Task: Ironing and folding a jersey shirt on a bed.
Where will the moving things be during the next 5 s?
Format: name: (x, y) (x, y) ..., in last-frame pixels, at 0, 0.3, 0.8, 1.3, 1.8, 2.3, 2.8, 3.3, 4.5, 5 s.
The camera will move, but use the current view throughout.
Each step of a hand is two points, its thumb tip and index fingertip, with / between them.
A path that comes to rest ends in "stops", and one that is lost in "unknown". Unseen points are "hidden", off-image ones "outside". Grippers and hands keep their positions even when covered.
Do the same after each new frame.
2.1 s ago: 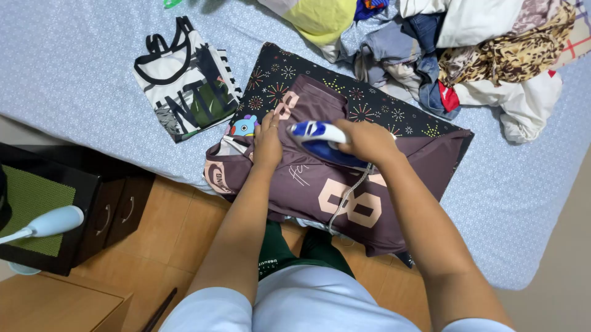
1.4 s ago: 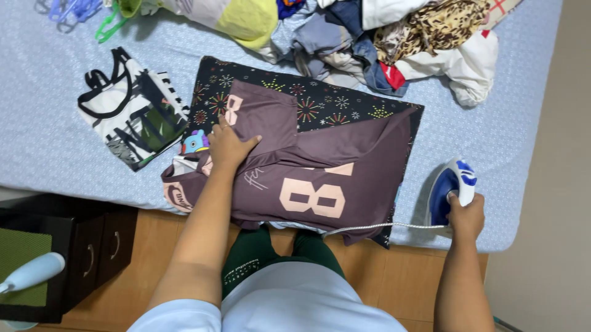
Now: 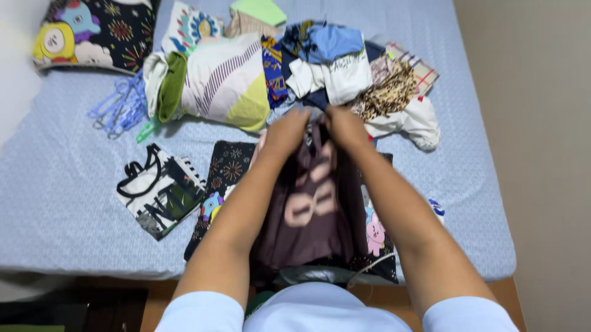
mauve number 88 jersey: (309, 198) (323, 43) (304, 129) (307, 162) (296, 162) (299, 158) (305, 174) (309, 177) (297, 162) (296, 163)
left hand: (302, 122)/(308, 112) outside (283, 185)/(288, 158) (284, 207)/(288, 188) (298, 214)/(309, 198) (265, 211)/(276, 190) (277, 220)/(277, 201) (240, 185)/(240, 185) (225, 160)/(225, 159) (220, 184)/(212, 186)
right hand: (326, 117)/(329, 116) outside (338, 179)/(330, 170) (351, 213)/(347, 203) (356, 208)/(347, 183) (372, 200)/(365, 194) (372, 249)/(371, 241) (277, 215)/(269, 193) (274, 186)/(272, 176) (275, 185)/(266, 169)

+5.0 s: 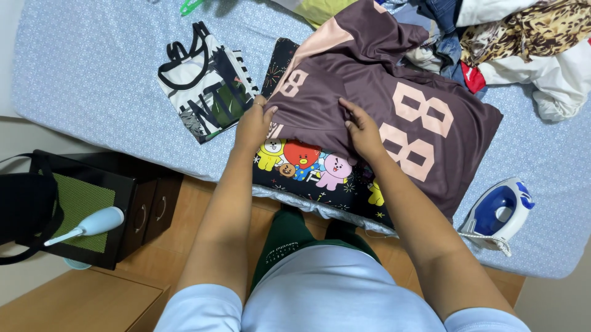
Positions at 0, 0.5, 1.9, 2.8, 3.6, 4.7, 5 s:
mauve number 88 jersey: (383, 103) (384, 101) (379, 102) (374, 103) (377, 110) (373, 108) (371, 109)
left hand: (275, 108)/(264, 107) (282, 113)/(271, 114) (257, 120)/(259, 101) (277, 124)/(277, 112) (349, 165)/(359, 145) (355, 126)/(346, 112) (349, 118)/(353, 104)
right hand: (344, 126)/(339, 102) (343, 138)/(351, 99) (318, 102)/(319, 89) (351, 133)/(357, 115) (422, 210)/(431, 195) (463, 185)/(462, 174) (449, 184)/(473, 176)

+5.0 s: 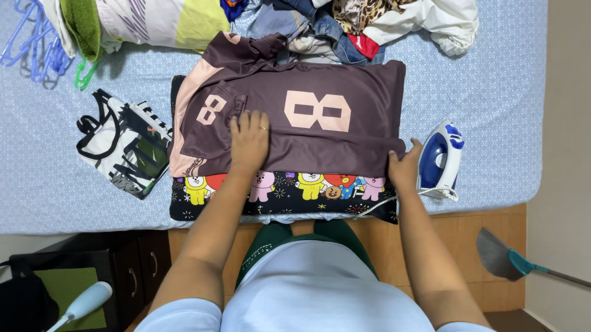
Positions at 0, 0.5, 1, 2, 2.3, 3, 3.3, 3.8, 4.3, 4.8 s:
mauve number 88 jersey: (286, 113) (285, 114) (290, 114) (289, 119) (289, 125) (289, 120) (297, 118) (296, 123) (287, 122) (283, 124)
left hand: (264, 129)/(263, 115) (278, 132)/(280, 117) (241, 117)/(240, 111) (212, 172)/(213, 167) (221, 190)/(222, 183) (198, 130)/(196, 126) (206, 148)/(191, 144) (195, 159)/(184, 161) (305, 149)/(299, 131) (293, 143)/(288, 140)
right hand: (392, 154)/(412, 139) (387, 148)/(396, 135) (390, 142)/(398, 141) (296, 181)/(286, 178) (301, 191)/(294, 189) (244, 115)/(252, 108) (267, 133)/(271, 115) (303, 144)/(312, 124) (406, 149)/(406, 158) (393, 143)/(413, 140)

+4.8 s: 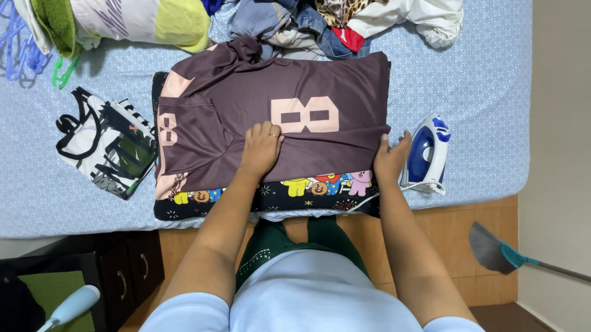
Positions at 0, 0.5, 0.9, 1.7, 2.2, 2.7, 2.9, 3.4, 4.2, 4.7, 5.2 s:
blue and white iron: (427, 155) (427, 155) (427, 155) (428, 156) (297, 176) (300, 172) (321, 165) (375, 160) (350, 180) (313, 172) (222, 193)
left hand: (283, 138)/(278, 135) (289, 141)/(284, 131) (321, 169)/(323, 143) (292, 165)/(296, 150) (292, 179)/(279, 142) (289, 179)/(287, 136) (286, 167)/(304, 133) (286, 167)/(302, 133) (291, 162)/(302, 130) (285, 173)/(273, 144) (201, 170)/(180, 164)
right hand: (386, 136)/(407, 131) (406, 132)/(407, 135) (325, 147)/(337, 129) (433, 164)/(444, 162) (316, 183)/(322, 171) (315, 180)/(326, 172) (333, 172)/(345, 166) (382, 163)/(392, 159) (362, 184)/(373, 177) (338, 174)/(348, 164) (279, 181)/(278, 164)

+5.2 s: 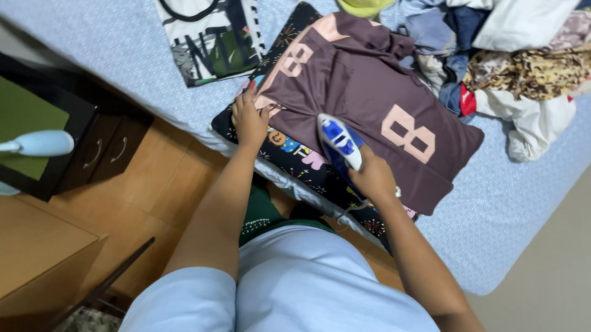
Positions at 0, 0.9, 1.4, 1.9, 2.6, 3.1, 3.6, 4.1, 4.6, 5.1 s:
mauve number 88 jersey: (369, 111) (370, 105) (371, 106) (373, 111) (383, 108) (381, 114) (382, 111) (378, 113) (378, 108) (382, 112)
blue and white iron: (342, 152) (278, 103) (309, 109) (345, 164) (345, 127) (352, 112) (361, 98) (317, 94) (303, 96) (336, 75)
left hand: (266, 108)/(253, 90) (254, 101)/(251, 88) (247, 98)/(250, 90) (369, 87)/(370, 62) (378, 76)/(380, 70) (323, 64)/(318, 56) (316, 61)/(306, 58) (289, 84)/(284, 74) (276, 78)/(274, 70) (278, 79)/(275, 73)
right hand: (352, 168)/(361, 153) (303, 115)/(307, 101) (324, 116)/(336, 106) (348, 176)/(360, 171) (331, 138)/(355, 140) (342, 125)/(365, 132) (351, 111)/(373, 118) (316, 110)/(340, 109) (302, 107)/(325, 102) (328, 92)/(351, 86)

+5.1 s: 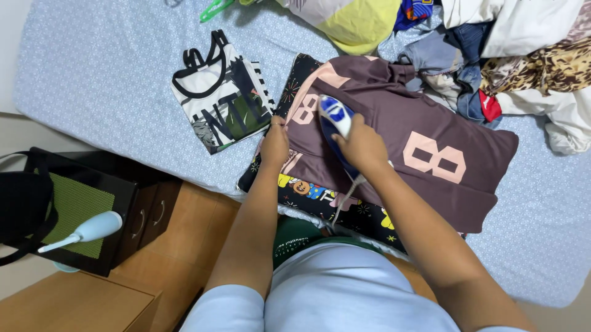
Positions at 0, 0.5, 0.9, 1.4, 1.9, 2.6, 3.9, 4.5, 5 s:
mauve number 88 jersey: (392, 140) (390, 141) (393, 140) (396, 145) (397, 145) (403, 145) (399, 144) (399, 139) (399, 135)
blue and white iron: (340, 131) (401, 160) (465, 172) (415, 192) (499, 223) (500, 225) (504, 229) stops
left hand: (285, 127)/(282, 122) (301, 121)/(288, 112) (288, 113)/(286, 112) (359, 151)/(369, 126) (351, 148)/(360, 123) (320, 123)/(317, 109) (288, 134)/(285, 133) (293, 134)/(301, 116) (296, 135)/(305, 116)
right hand: (335, 134)/(356, 124) (392, 163)/(415, 161) (443, 177)/(461, 180) (400, 200)/(420, 192) (479, 222)/(489, 226) (486, 221)/(504, 229) (363, 186)/(342, 175) (348, 169)/(364, 137) (480, 201)/(521, 198)

